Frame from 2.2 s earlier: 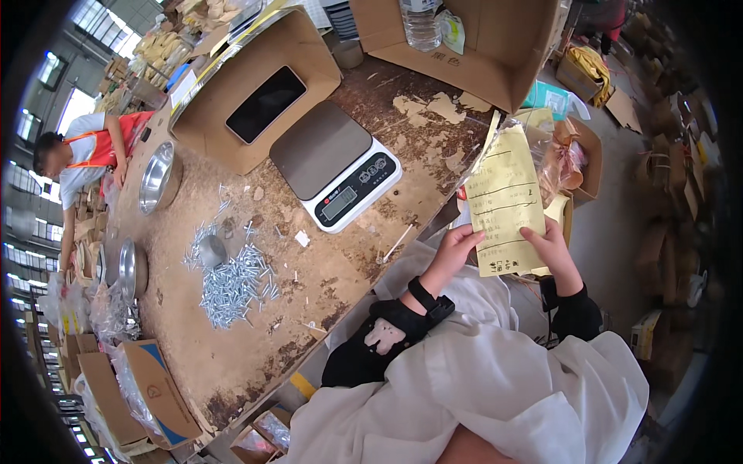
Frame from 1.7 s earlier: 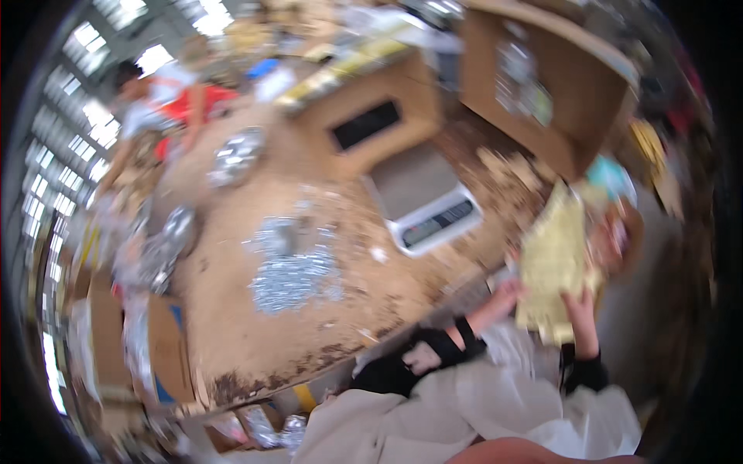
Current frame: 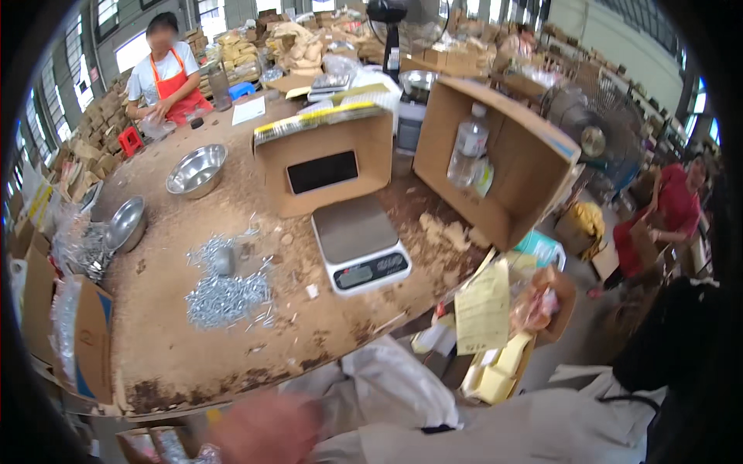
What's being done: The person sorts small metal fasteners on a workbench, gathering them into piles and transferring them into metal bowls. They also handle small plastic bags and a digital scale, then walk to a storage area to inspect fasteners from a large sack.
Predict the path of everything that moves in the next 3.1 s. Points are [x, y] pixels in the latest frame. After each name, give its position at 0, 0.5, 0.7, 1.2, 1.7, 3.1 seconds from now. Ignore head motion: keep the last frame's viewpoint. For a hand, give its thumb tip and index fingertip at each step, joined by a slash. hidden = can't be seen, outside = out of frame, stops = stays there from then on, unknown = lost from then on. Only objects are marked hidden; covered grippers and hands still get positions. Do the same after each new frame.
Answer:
gray cylindrical magnet: [224, 261] [224, 261] [224, 261] [224, 261] [225, 265] [185, 181]
right hand: [555, 439]/[580, 378] [553, 438]/[609, 383] [544, 450]/[619, 412] [380, 286]/[340, 214] [237, 275]/[222, 244] [184, 200]/[191, 161]

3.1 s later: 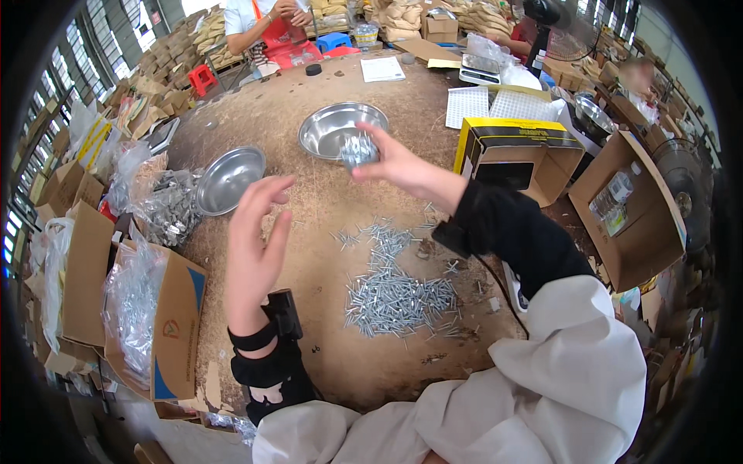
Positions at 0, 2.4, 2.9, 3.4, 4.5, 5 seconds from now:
gray cylindrical magnet: [360, 151] hidden hidden [428, 273] hidden hidden
left hand: [293, 214]/[298, 180] [366, 332]/[366, 278] [383, 296]/[387, 269] [402, 281]/[411, 252] [320, 298]/[319, 289] [320, 301]/[319, 289]
right hand: [357, 175]/[362, 125] [459, 288]/[438, 255] [418, 299]/[396, 250] [416, 301]/[398, 248] [350, 141]/[371, 116] [348, 143]/[369, 122]

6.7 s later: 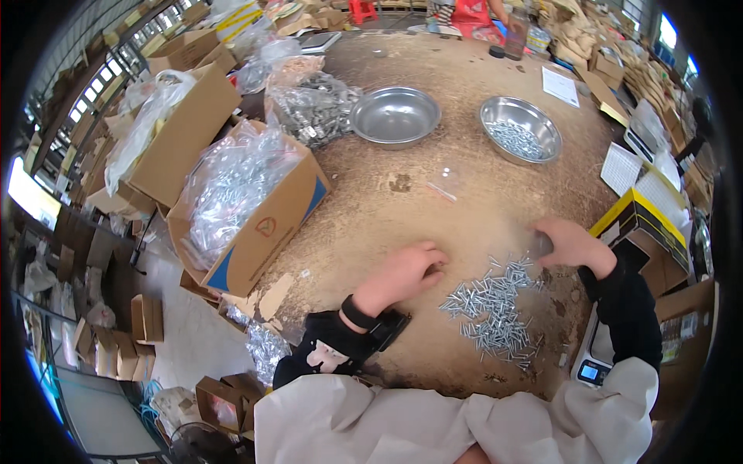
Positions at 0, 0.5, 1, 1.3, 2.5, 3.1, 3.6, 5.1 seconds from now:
gray cylindrical magnet: [540, 244] [542, 256] [539, 267] [537, 268] hidden [556, 270] stops
small clear zip bag: [445, 182] [445, 182] [445, 182] [445, 182] [529, 270] [557, 347] [545, 363] [531, 353]
left hand: [439, 275]/[444, 263] [441, 275]/[445, 263] [440, 274]/[444, 264] [438, 273]/[444, 260] [520, 244]/[516, 263] [540, 377]/[521, 357] [557, 350]/[551, 362] [520, 352]/[537, 313]
right hand: [541, 263]/[532, 229] [542, 275]/[532, 246] [540, 285]/[529, 254] [534, 286]/[529, 256] [574, 330]/[586, 291] [553, 362]/[555, 349] [557, 358]/[563, 357] [553, 366]/[562, 356]

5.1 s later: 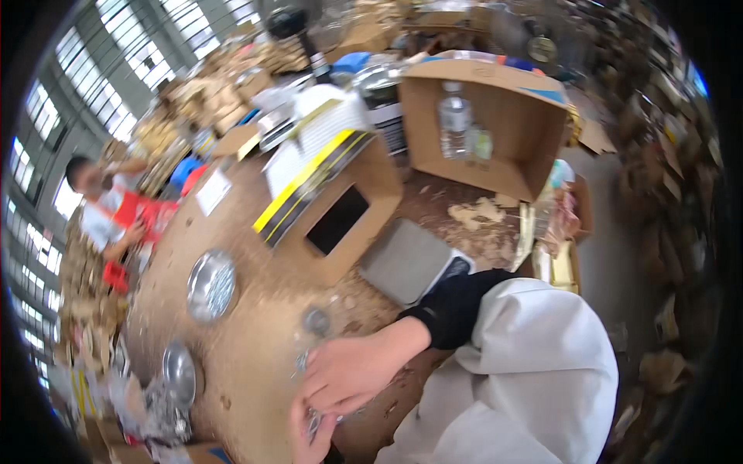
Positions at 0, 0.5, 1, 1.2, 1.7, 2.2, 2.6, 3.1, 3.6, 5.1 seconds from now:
small clear zip bag: [315, 422] [372, 402] [433, 320] [568, 194] [553, 79] [561, 87] [530, 210] [473, 332] [399, 429] [359, 347]
left hand: [333, 412]/[309, 385] [371, 405]/[362, 406] [324, 411]/[324, 412] [295, 399]/[300, 400] [309, 400]/[310, 395] [368, 386]/[359, 381] [402, 385]/[395, 378] [461, 410]/[455, 408] [388, 420]/[397, 423] [157, 393]/[157, 397]
right hand: [336, 410]/[336, 396] [379, 404]/[379, 392] [471, 307]/[471, 303] [604, 182]/[596, 190] [570, 77]/[572, 80] [576, 82]/[578, 86] [553, 230]/[559, 226] [458, 400]/[448, 399] [418, 424]/[404, 428] [370, 338]/[376, 329]

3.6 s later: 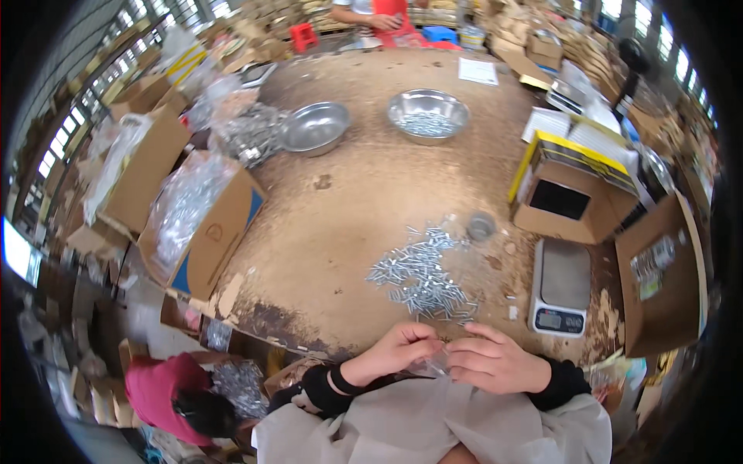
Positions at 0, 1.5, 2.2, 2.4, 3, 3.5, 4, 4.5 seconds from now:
small clear zip bag: [430, 363] [504, 272] [519, 290] [520, 288] [571, 335] [637, 349] hidden [509, 258]
left hand: [440, 349]/[438, 358] [251, 125]/[246, 128] [240, 121]/[231, 126] [238, 113]/[232, 117] [292, 35]/[293, 38] [282, 272]/[290, 257] unknown
right hand: [463, 376]/[453, 368] [536, 284]/[537, 284] [551, 277]/[549, 272] [551, 275]/[548, 270] [594, 335]/[616, 294] unknown

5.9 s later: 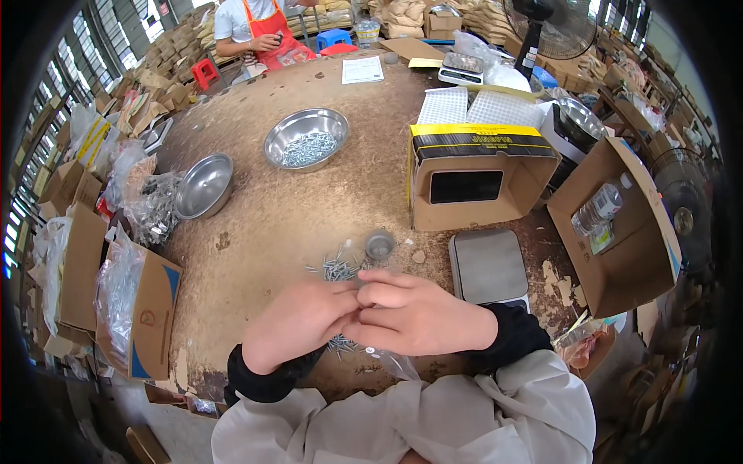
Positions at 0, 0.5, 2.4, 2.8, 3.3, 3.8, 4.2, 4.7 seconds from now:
small clear zip bag: [387, 357] [410, 357] [430, 286] [436, 300] [420, 300] [425, 296] [397, 287] [415, 290]
left hand: [353, 320]/[358, 307] [358, 331]/[360, 321] [404, 323]/[410, 307] [372, 320]/[369, 287] [157, 298]/[144, 298] [157, 300]/[151, 313] [152, 299]/[144, 307] [155, 300]/[144, 305]
right hand: [375, 336]/[355, 330] [386, 330]/[352, 324] [457, 279]/[504, 226] [426, 304]/[419, 276] [417, 300]/[414, 291] [423, 287]/[424, 286] [442, 272]/[437, 266] [437, 277]/[436, 272]

